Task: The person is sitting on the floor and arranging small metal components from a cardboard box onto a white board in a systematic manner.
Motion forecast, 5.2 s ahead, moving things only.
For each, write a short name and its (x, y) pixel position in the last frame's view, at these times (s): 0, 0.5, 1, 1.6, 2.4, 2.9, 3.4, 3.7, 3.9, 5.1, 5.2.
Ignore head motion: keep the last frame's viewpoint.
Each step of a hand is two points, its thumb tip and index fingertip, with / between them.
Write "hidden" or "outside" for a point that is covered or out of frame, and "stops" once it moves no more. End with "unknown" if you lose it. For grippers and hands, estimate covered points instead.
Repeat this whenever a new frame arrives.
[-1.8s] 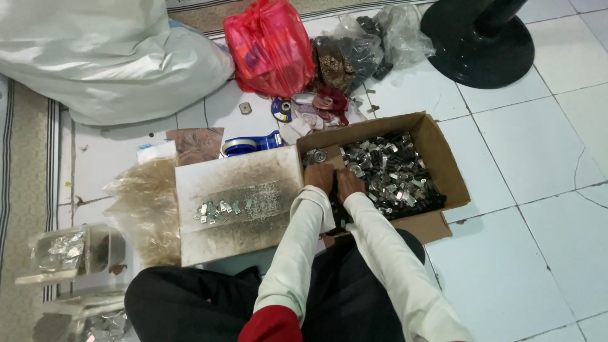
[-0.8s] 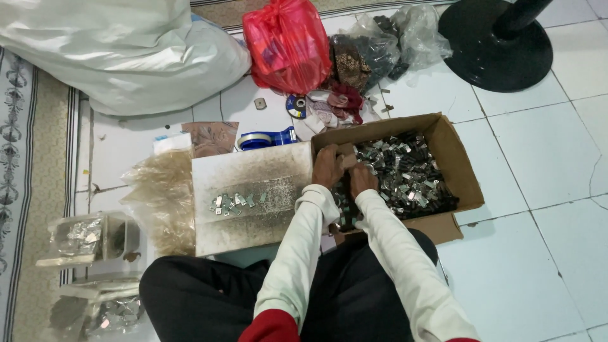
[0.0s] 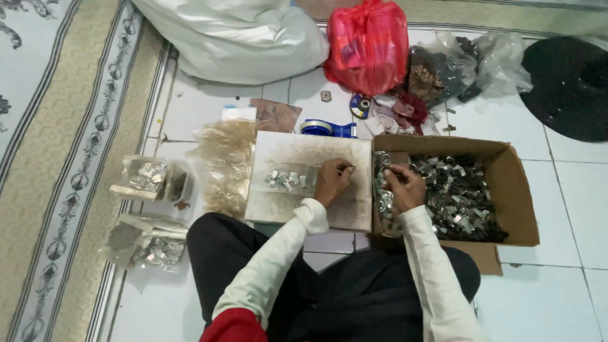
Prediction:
small silver metal piece: (352, 169) (278, 172) hidden hidden hidden hidden hidden hidden hidden hidden hidden
small silver metal piece: (386, 168) (289, 174) hidden hidden hidden hidden hidden hidden hidden hidden hidden
small silver metal piece: hidden hidden hidden hidden hidden (403, 168) (393, 168) (329, 166) (294, 168) hidden hidden
small silver metal piece: hidden hidden hidden hidden (403, 178) (402, 176) (415, 175) (362, 165) (313, 170) hidden hidden
left hand: (350, 168)/(351, 166) (278, 171)/(278, 168) (326, 167)/(326, 163) (380, 180)/(381, 188) (384, 179)/(385, 184) (400, 170)/(404, 163) (394, 170)/(394, 165) (328, 168)/(330, 161) (293, 167)/(293, 163) (382, 183)/(382, 185) (383, 183)/(382, 186)
right hand: (385, 173)/(387, 168) (294, 177)/(291, 170) (369, 170)/(370, 165) (398, 192)/(402, 187) (401, 179)/(405, 175) (401, 179)/(404, 176) (418, 174)/(421, 172) (361, 169)/(365, 163) (314, 176)/(318, 170) (396, 203)/(390, 185) (393, 198)/(391, 188)

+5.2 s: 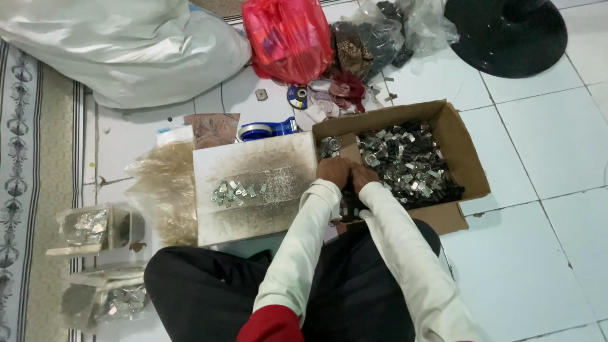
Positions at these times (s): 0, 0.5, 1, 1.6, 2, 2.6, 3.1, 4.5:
small silver metal piece: hidden hidden (355, 161) (304, 155) (250, 177) hidden hidden hidden
small silver metal piece: hidden hidden (364, 163) (349, 149) (265, 177) hidden hidden hidden
left hand: (339, 167)/(339, 171) (343, 169)/(341, 173) (352, 167)/(353, 168) (303, 156)/(304, 149) (247, 181)/(249, 174) (304, 171)/(306, 167) (341, 174)/(343, 179) (350, 171)/(345, 169)
right hand: (355, 179)/(351, 169) (355, 178)/(352, 172) (362, 164)/(366, 161) (346, 151)/(355, 142) (270, 181)/(267, 175) (338, 165)/(334, 157) (358, 180)/(357, 170) (367, 171)/(367, 167)

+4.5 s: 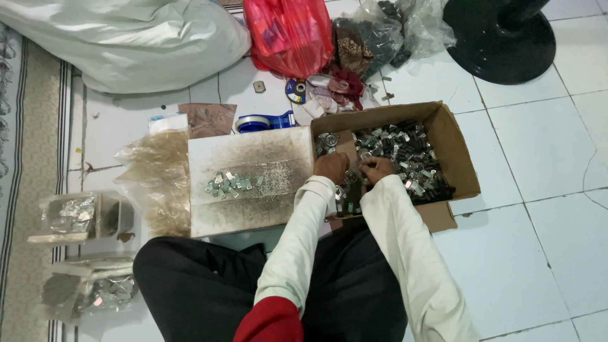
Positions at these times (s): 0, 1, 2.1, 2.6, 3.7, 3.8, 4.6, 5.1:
small silver metal piece: (361, 164) (295, 159) hidden hidden hidden hidden hidden hidden
small silver metal piece: hidden hidden hidden hidden (342, 157) (339, 155) (226, 175) hidden
small silver metal piece: hidden hidden hidden hidden (354, 153) (354, 152) (236, 174) hidden
left hand: (342, 168)/(338, 166) (232, 165)/(236, 157) (335, 160)/(336, 162) (327, 160)/(328, 166) (338, 162)/(340, 151) (338, 164)/(339, 152) (223, 177)/(223, 171) (296, 166)/(299, 160)
right hand: (359, 169)/(359, 165) (295, 164)/(298, 158) (353, 182)/(349, 175) (348, 175)/(346, 168) (352, 156)/(355, 153) (353, 153)/(356, 153) (244, 181)/(235, 171) (339, 166)/(336, 159)

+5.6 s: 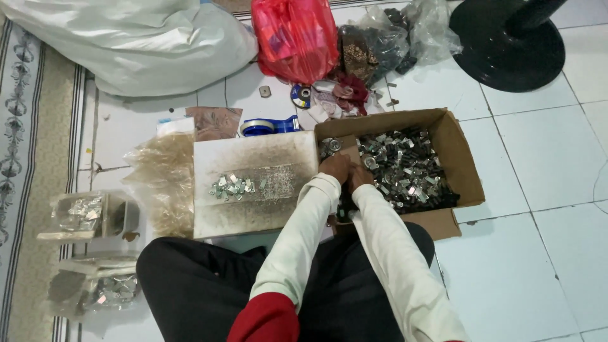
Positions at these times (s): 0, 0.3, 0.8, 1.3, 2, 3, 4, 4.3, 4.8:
small silver metal piece: hidden hidden hidden (348, 155) (268, 180) hidden hidden hidden hidden
small silver metal piece: hidden hidden hidden (361, 160) (299, 176) hidden hidden hidden hidden
left hand: (341, 165)/(341, 165) (337, 167)/(336, 171) (340, 171)/(339, 179) (348, 159)/(350, 153) (267, 184)/(266, 175) (344, 175)/(345, 176) (342, 170)/(341, 170) (342, 167)/(342, 167) (338, 162)/(339, 162)
right hand: (349, 180)/(350, 176) (351, 181)/(354, 175) (364, 170)/(364, 164) (363, 162)/(367, 157) (298, 182)/(301, 172) (358, 166)/(356, 165) (358, 178)/(356, 171) (360, 183)/(359, 181) (356, 177)/(357, 178)

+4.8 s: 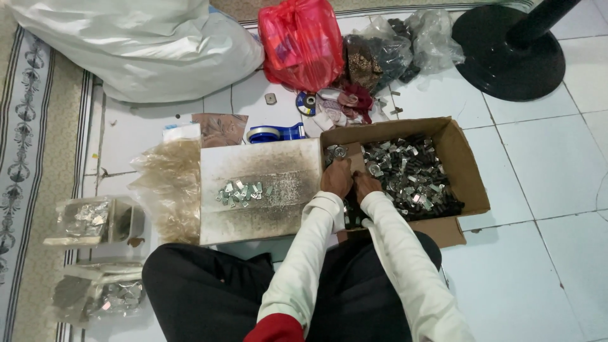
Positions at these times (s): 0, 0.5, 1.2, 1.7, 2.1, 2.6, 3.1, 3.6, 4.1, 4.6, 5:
small silver metal piece: hidden hidden hidden hidden (358, 173) (361, 174) (364, 168) (360, 165) (363, 170) (364, 176) (371, 165)
left hand: (341, 168)/(341, 167) (343, 177)/(346, 177) (345, 169)/(347, 168) (340, 174)/(343, 175) (352, 170)/(356, 166) (356, 172)/(358, 166) (359, 168)/(364, 165) (356, 164)/(363, 159) (356, 166)/(362, 164) (357, 169)/(355, 162) (354, 161)/(354, 149)
right hand: (358, 183)/(359, 184) (352, 185)/(355, 186) (359, 183)/(361, 181) (360, 186)/(360, 182) (356, 176)/(358, 175) (359, 178)/(361, 176) (364, 171)/(366, 170) (362, 171)/(367, 162) (364, 172)/(368, 163) (364, 183)/(365, 176) (374, 167)/(375, 161)

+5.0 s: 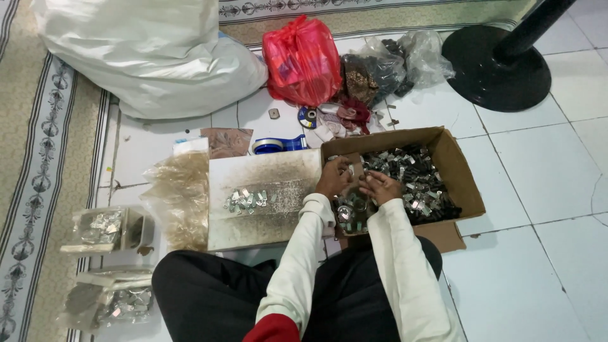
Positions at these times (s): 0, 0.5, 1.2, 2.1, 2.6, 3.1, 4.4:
small silver metal piece: (351, 165) (322, 174) (249, 192) hidden hidden hidden hidden
small silver metal piece: (366, 176) (355, 171) (269, 190) hidden hidden hidden hidden
left hand: (349, 172)/(349, 161) (321, 178)/(323, 170) (251, 196)/(248, 190) (355, 192)/(353, 197) (360, 190)/(361, 197) (365, 194)/(362, 200) (237, 201)/(240, 196)
right hand: (368, 178)/(369, 172) (355, 174)/(358, 167) (269, 195)/(272, 187) (366, 192)/(364, 189) (369, 176)/(371, 176) (380, 182)/(379, 178) (255, 198)/(252, 191)

